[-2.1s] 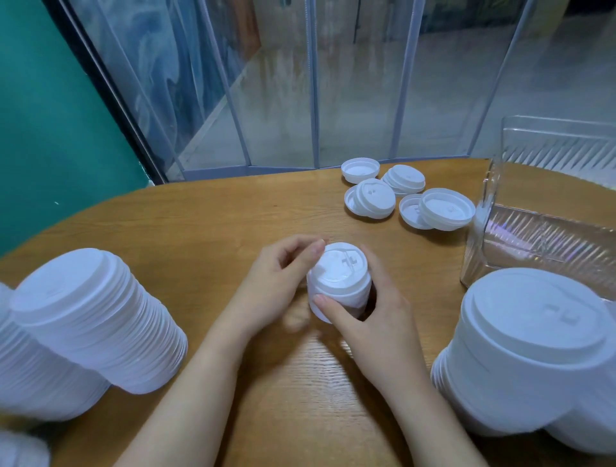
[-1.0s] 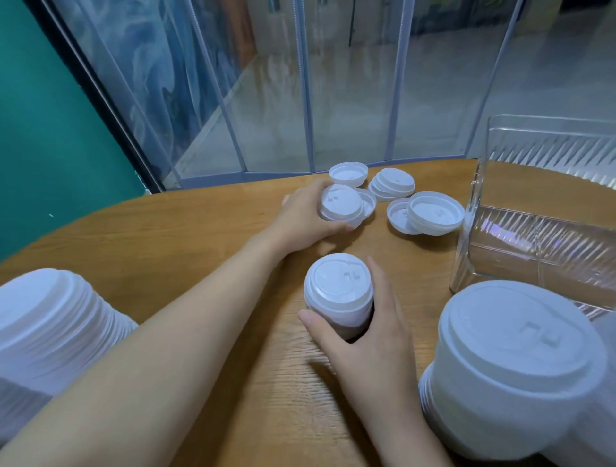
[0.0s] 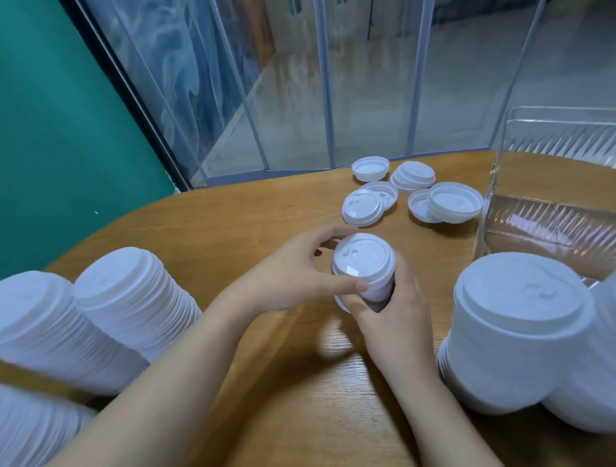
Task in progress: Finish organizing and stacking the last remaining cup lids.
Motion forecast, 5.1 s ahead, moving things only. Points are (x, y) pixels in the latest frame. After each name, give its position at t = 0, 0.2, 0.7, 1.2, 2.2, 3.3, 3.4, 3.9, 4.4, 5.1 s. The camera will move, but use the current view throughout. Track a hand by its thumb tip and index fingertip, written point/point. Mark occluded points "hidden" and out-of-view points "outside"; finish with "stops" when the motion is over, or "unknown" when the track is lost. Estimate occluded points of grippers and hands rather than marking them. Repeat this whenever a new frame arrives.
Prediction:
short stack of white cup lids: (365, 281) (364, 279) (364, 274) (362, 271) (360, 270) (358, 273) (358, 272) (360, 263) (360, 265) (355, 264)
white plastic cup lid: (362, 208) (362, 208) (362, 208) (359, 205) (358, 204) (352, 254) (351, 253) (358, 243) (353, 247) (343, 244)
white plastic cup lid: (383, 194) (383, 194) (383, 194) (383, 194) (383, 194) (383, 194) (383, 194) (375, 196) (365, 195) (346, 206)
left hand: (362, 285)/(358, 233) (358, 267)/(361, 234) (347, 207)/(340, 193) (373, 220)/(353, 187) (357, 222)/(362, 191) (354, 258)/(366, 239) (354, 255)/(365, 241) (374, 218)/(368, 195) (362, 204)/(360, 204) (323, 189)/(331, 196)
right hand: (335, 290)/(375, 251) (332, 288)/(380, 245) (336, 287)/(379, 243) (336, 290)/(373, 244) (336, 287)/(374, 242) (333, 290)/(390, 230) (336, 285)/(388, 230) (336, 277)/(373, 236) (338, 280)/(375, 238) (336, 278)/(370, 235)

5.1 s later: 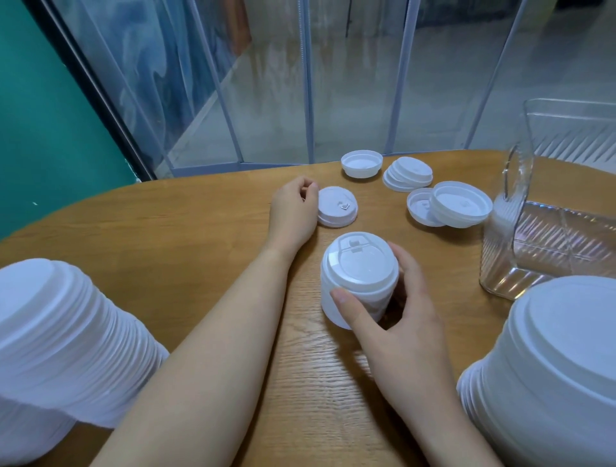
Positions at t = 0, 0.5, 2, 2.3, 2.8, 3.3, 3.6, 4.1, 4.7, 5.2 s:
short stack of white cup lids: (359, 279) (360, 277) (361, 287) (367, 281) (370, 279) (368, 278) (365, 280) (362, 293) (357, 282) (359, 290)
white plastic cup lid: (336, 205) (337, 192) (366, 266) (373, 263) (376, 263) (374, 261) (371, 264) hidden hidden hidden
white plastic cup lid: (461, 200) (461, 200) (461, 200) (461, 200) (461, 198) (425, 177) (409, 165) (354, 230) (355, 251) (359, 262)
left hand: (311, 184)/(319, 192) (362, 201)/(335, 184) (406, 238)/(369, 223) (425, 184)/(441, 165) (428, 215)/(440, 206) (413, 200)/(409, 192) (396, 185)/(374, 172) (366, 206)/(343, 209) (359, 221)/(352, 236) (366, 235)/(349, 249)
right hand: (335, 298)/(376, 242) (338, 298)/(380, 240) (335, 303)/(381, 243) (342, 303)/(390, 246) (339, 299)/(390, 245) (339, 299)/(389, 244) (337, 300)/(387, 244) (333, 305)/(382, 249) (331, 308)/(381, 245) (331, 308)/(387, 244)

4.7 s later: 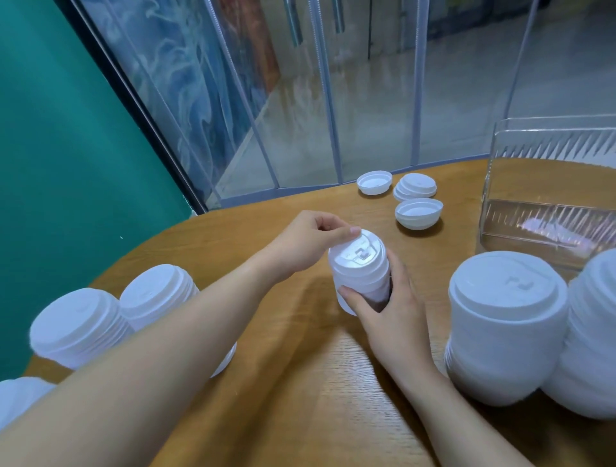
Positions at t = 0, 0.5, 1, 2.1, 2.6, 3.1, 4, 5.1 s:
white plastic cup lid: (419, 210) (419, 210) (419, 210) (409, 211) (365, 199) (355, 238) (356, 261) (359, 261)
left hand: (358, 229)/(356, 240) (364, 239)/(355, 250) (370, 264)/(363, 246) (397, 227)/(392, 219) (357, 214)/(340, 209) (334, 226)/(336, 241) (348, 245)/(339, 253) (394, 226)/(380, 216)
right hand: (341, 291)/(377, 245) (341, 291)/(382, 244) (336, 291)/(384, 242) (336, 292)/(375, 247) (338, 291)/(375, 248) (335, 292)/(373, 249) (332, 290)/(387, 235) (333, 291)/(373, 246)

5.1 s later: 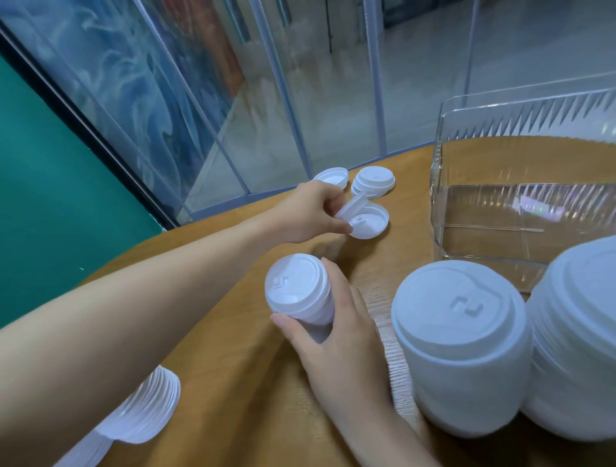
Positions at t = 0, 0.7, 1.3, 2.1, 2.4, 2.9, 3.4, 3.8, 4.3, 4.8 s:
white plastic cup lid: (352, 208) (354, 227) (288, 215) (290, 280) (291, 283) (291, 284) (290, 288) (285, 289) stops
white plastic cup lid: (369, 221) (369, 221) (369, 221) (369, 221) (369, 221) (369, 221) (357, 234) (323, 235) (326, 223) (309, 203)
left hand: (348, 229)/(332, 220) (360, 243)/(358, 205) (296, 239)/(292, 205) (289, 291)/(294, 252) (291, 285)/(296, 262) (338, 235)/(348, 211) (362, 259)/(362, 206) (338, 254)/(337, 218) (339, 245)/(323, 212) (323, 222)/(306, 199)
right hand: (274, 322)/(318, 259) (271, 322)/(318, 258) (275, 321)/(311, 260) (270, 323)/(322, 250) (270, 328)/(319, 251) (274, 323)/(314, 262) (277, 330)/(315, 262) (270, 330)/(306, 267) (272, 331)/(308, 264) (269, 327)/(302, 265)

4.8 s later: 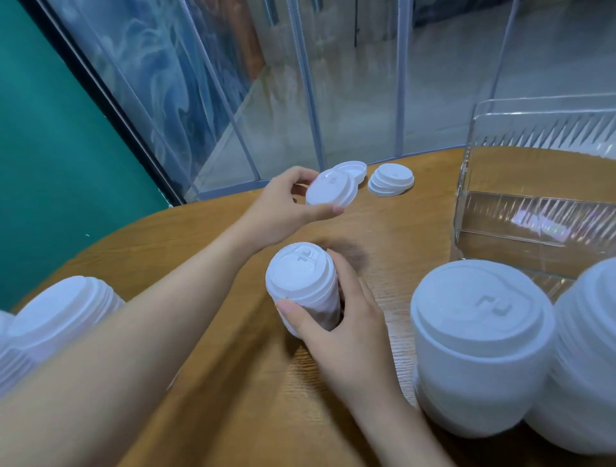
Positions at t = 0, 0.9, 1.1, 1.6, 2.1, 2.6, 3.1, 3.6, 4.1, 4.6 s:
short stack of white cup lids: (303, 287) (304, 299) (303, 296) (312, 292) (348, 269) (351, 269) (351, 268) (349, 270) (345, 269) (343, 277)
white plastic cup lid: (332, 190) (295, 276) (292, 274) (295, 275) (339, 255) (342, 254) (345, 255) (340, 255) (335, 255) (339, 259)
white plastic cup lid: (351, 172) (351, 172) (351, 172) (351, 172) (351, 172) (344, 177) (300, 221) (266, 273) (275, 271) (306, 232)
left hand: (341, 212)/(325, 187) (308, 289)/(315, 239) (307, 289)/(313, 241) (300, 297)/(317, 246) (328, 205)/(329, 180) (340, 187)/(341, 186) (313, 241)/(298, 239) (255, 263)/(239, 254) (297, 284)/(266, 259) (321, 260)/(290, 218)
right hand: (280, 309)/(317, 252) (292, 313)/(320, 251) (290, 312)/(318, 251) (282, 321)/(320, 253) (310, 293)/(367, 242) (309, 293)/(369, 242) (313, 286)/(372, 241) (314, 289)/(367, 245) (310, 290)/(362, 244) (299, 292)/(359, 243)

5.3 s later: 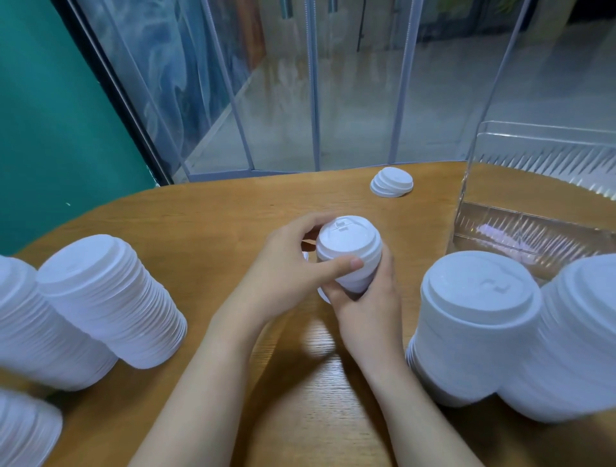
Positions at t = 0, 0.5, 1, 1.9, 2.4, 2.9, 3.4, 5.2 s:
short stack of white cup lids: (348, 258) (350, 256) (348, 256) (347, 256) (361, 251) (364, 253) (367, 254) (366, 248)
white plastic cup lid: (305, 256) (284, 255) (279, 231) (346, 235) (361, 235) (364, 237) (368, 238) hidden
white plastic cup lid: (396, 178) (396, 178) (396, 178) (396, 178) (396, 178) (396, 177) (385, 164) (366, 230)
left hand: (358, 263)/(345, 219) (292, 260)/(266, 228) (296, 246)/(266, 216) (359, 259)/(342, 216) (329, 171)/(321, 161) (414, 194)/(387, 159) (399, 176)/(380, 157) (322, 192)/(333, 194)
right hand: (319, 276)/(367, 236) (316, 276)/(368, 236) (315, 277)/(365, 235) (315, 275)/(363, 233) (325, 270)/(383, 235) unknown

